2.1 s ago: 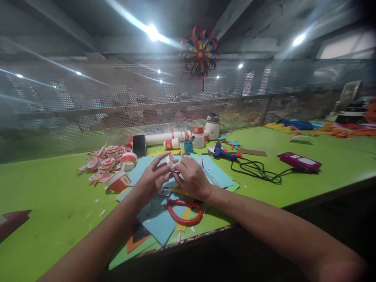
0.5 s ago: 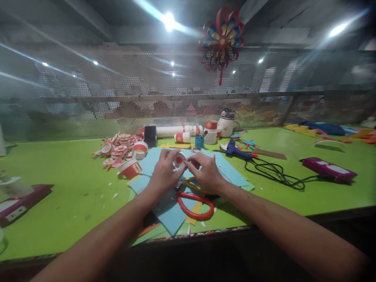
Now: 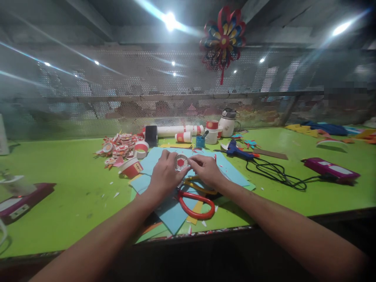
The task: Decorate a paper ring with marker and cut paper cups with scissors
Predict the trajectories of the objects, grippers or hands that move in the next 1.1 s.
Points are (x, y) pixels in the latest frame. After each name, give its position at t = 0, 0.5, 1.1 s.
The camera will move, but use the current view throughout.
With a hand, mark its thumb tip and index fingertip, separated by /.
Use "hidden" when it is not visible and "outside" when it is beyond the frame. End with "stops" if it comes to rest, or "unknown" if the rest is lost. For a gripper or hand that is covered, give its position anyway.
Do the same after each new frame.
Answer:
small red and white paper ring: (182, 163) (181, 165) (168, 161)
left hand: (188, 166)/(181, 158) (187, 166)/(180, 161) (174, 161)/(164, 164)

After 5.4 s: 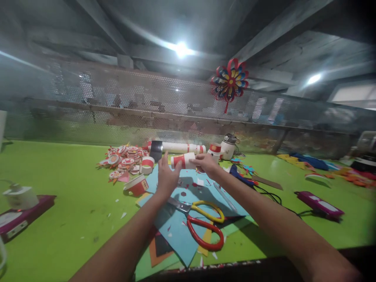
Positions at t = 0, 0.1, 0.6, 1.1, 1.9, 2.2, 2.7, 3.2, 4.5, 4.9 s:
red and white paper cup: (179, 161) (183, 165) (180, 160) (188, 170) (196, 177) (198, 176) (199, 176) (194, 177) (164, 166) (166, 163)
short stack of paper cups: (189, 161) (193, 163) (206, 154) (198, 156) (188, 158) stops
left hand: (180, 162)/(172, 152) (183, 161)/(177, 154) (177, 156)/(175, 157) (187, 165)/(182, 166) (197, 176)/(193, 167) (193, 170)/(194, 167) (196, 170)/(200, 170) (194, 186)/(194, 164) (161, 158)/(162, 158) (167, 157)/(166, 159)
right hand: (189, 159)/(189, 157) (193, 162)/(192, 161) (209, 152)/(207, 151) (191, 155)/(192, 153) (199, 179)/(199, 166) (199, 189)/(205, 167) (199, 192)/(201, 174) (198, 187)/(197, 171) (201, 194)/(200, 189) (211, 226)/(197, 210)

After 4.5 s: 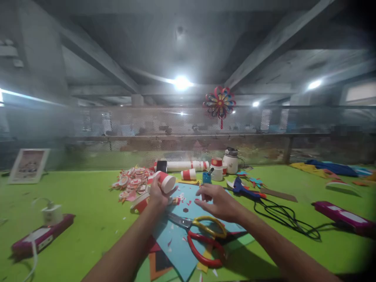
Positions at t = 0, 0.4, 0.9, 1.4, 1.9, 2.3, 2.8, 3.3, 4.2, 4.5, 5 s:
red and white paper cup: (165, 183) (166, 179) (164, 180) (159, 172) (171, 173) (172, 176) (180, 182) (175, 180) (181, 182) (182, 182) (184, 183)
scissors with red and yellow handles: (191, 226) (191, 225) (191, 226) (208, 200) (205, 210) (204, 212) (206, 214) (213, 221) (208, 215) (203, 213) (203, 213)
left hand: (161, 175)/(163, 175) (167, 174)/(166, 176) (165, 171)/(164, 172) (154, 167)/(159, 167) (166, 168)/(171, 166) (167, 168)/(171, 164) (176, 173)/(178, 167) (170, 171)/(178, 167) (175, 170)/(183, 169) (175, 170)/(184, 169) (175, 170)/(187, 172)
right hand: (197, 205)/(197, 201) (212, 241)/(198, 225) (206, 252)/(193, 223) (206, 214)/(201, 200) (195, 218)/(199, 210) (197, 221)/(201, 207) (211, 227)/(205, 205) (200, 222)/(203, 223) (196, 216)/(207, 231) (196, 210)/(198, 228) (196, 212)/(198, 231)

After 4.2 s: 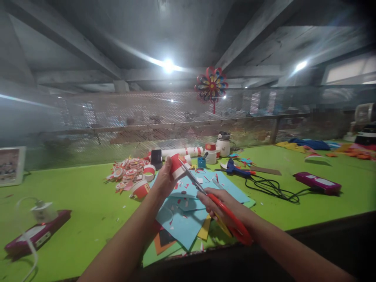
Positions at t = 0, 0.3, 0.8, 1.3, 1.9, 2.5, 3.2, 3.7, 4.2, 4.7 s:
red and white paper cup: (178, 167) (178, 167) (181, 168) (181, 168) (182, 168) (185, 171) (197, 182) (197, 176) (197, 169) (194, 167)
scissors with red and yellow handles: (206, 193) (201, 192) (201, 193) (201, 195) (201, 195) (212, 195) (250, 212) (252, 230) (233, 207) (227, 195)
left hand: (170, 156)/(179, 154) (171, 155)/(180, 155) (171, 156)/(183, 157) (171, 156)/(182, 156) (173, 156)/(183, 158) (179, 166)/(184, 158) (193, 184)/(195, 172) (196, 179)/(193, 166) (196, 176)/(193, 163) (195, 174)/(189, 159)
right hand: (195, 195)/(205, 207) (194, 190)/(197, 206) (194, 192)/(198, 208) (192, 193)/(199, 209) (193, 194)/(200, 210) (204, 197)/(217, 212) (241, 222)/(242, 217) (241, 241)/(242, 233) (223, 216)/(228, 206) (233, 200)/(224, 188)

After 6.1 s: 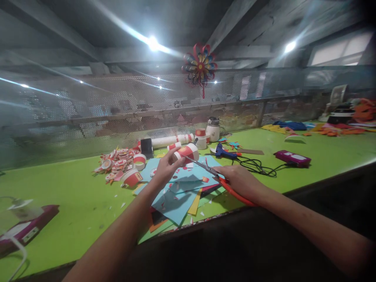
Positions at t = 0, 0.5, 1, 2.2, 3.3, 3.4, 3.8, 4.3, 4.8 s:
scissors with red and yellow handles: (218, 176) (212, 177) (211, 180) (213, 179) (210, 178) stops
left hand: (184, 159)/(181, 148) (181, 156)/(177, 144) (182, 156)/(175, 142) (180, 155)/(183, 148) stops
right hand: (221, 177)/(212, 173) (213, 179)/(205, 178) (212, 182)/(210, 185) (215, 181)/(209, 181) (209, 181)/(206, 180) (209, 182)/(206, 181) (206, 182)/(204, 183) (209, 184)/(207, 185) (211, 184)/(206, 182)

